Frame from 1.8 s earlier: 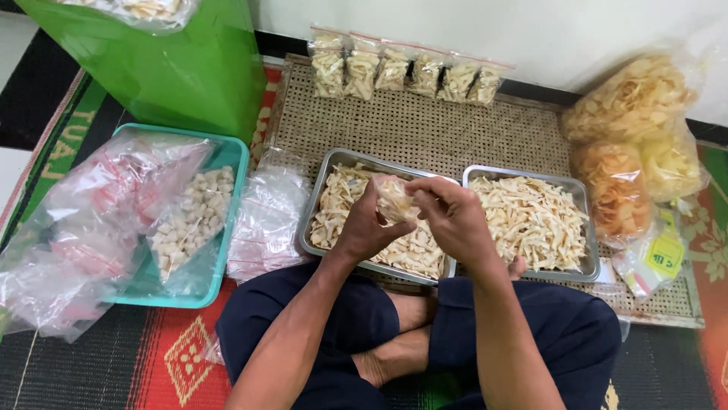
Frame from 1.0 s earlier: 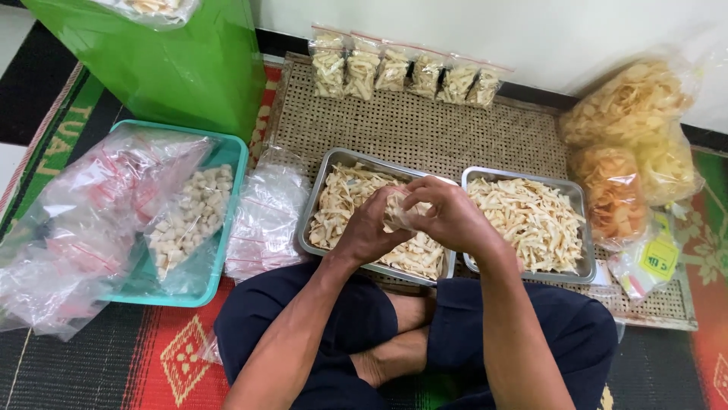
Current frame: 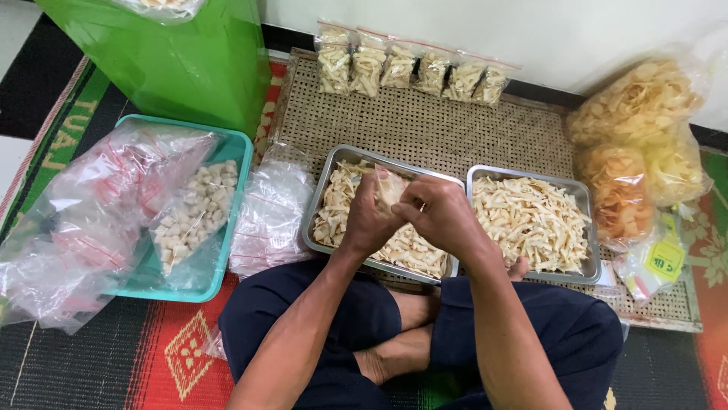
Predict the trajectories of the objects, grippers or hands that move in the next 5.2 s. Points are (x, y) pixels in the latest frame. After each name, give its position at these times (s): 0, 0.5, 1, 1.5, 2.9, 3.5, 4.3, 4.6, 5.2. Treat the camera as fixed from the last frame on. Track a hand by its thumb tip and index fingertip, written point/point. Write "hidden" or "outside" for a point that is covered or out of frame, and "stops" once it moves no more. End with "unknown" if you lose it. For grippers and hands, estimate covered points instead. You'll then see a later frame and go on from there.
small clear zip bag of snack sticks: (390, 191) (374, 186) (380, 189) (386, 195) stops
left hand: (416, 206)/(394, 180) (400, 198)/(364, 151) (405, 204)/(373, 155) (403, 212)/(381, 163) (403, 212)/(380, 162) (408, 213)/(385, 164) stops
right hand: (397, 210)/(405, 212) (376, 239)/(367, 216) (406, 220)/(412, 213) (431, 210)/(432, 209) (401, 241)/(402, 230) (438, 194)/(433, 188) (402, 202)/(397, 200) (403, 205)/(402, 206) (397, 192)/(389, 186)

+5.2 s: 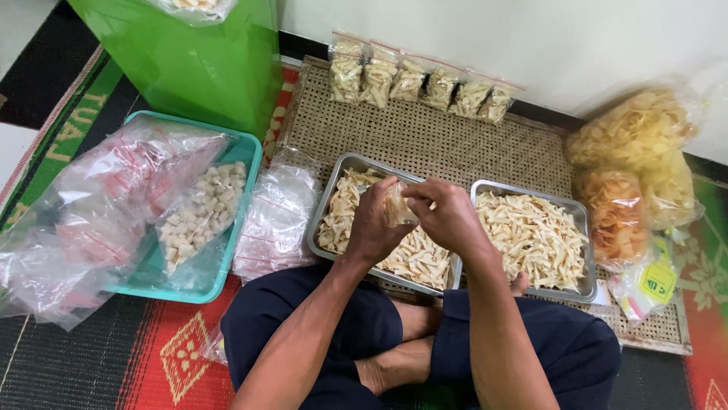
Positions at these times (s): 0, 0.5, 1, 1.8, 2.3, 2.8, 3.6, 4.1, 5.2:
small clear zip bag of snack sticks: (398, 206) (398, 208) (395, 202) (433, 253) (524, 294) (549, 316) (485, 284) (465, 205) (409, 83)
left hand: (418, 225)/(397, 179) (420, 226)/(402, 180) (424, 222)/(390, 173) (430, 210)/(419, 218) (529, 266)/(511, 256) (550, 277)/(530, 282) (493, 261)/(482, 268) (463, 179)/(455, 185) (453, 227)/(432, 237)
right hand: (409, 204)/(402, 197) (407, 215)/(409, 211) (409, 220)/(407, 213) (459, 227)/(460, 225) (553, 254)/(557, 258) (556, 289)/(556, 289) (488, 254)/(491, 260) (452, 221)/(451, 196) (404, 89)/(419, 75)

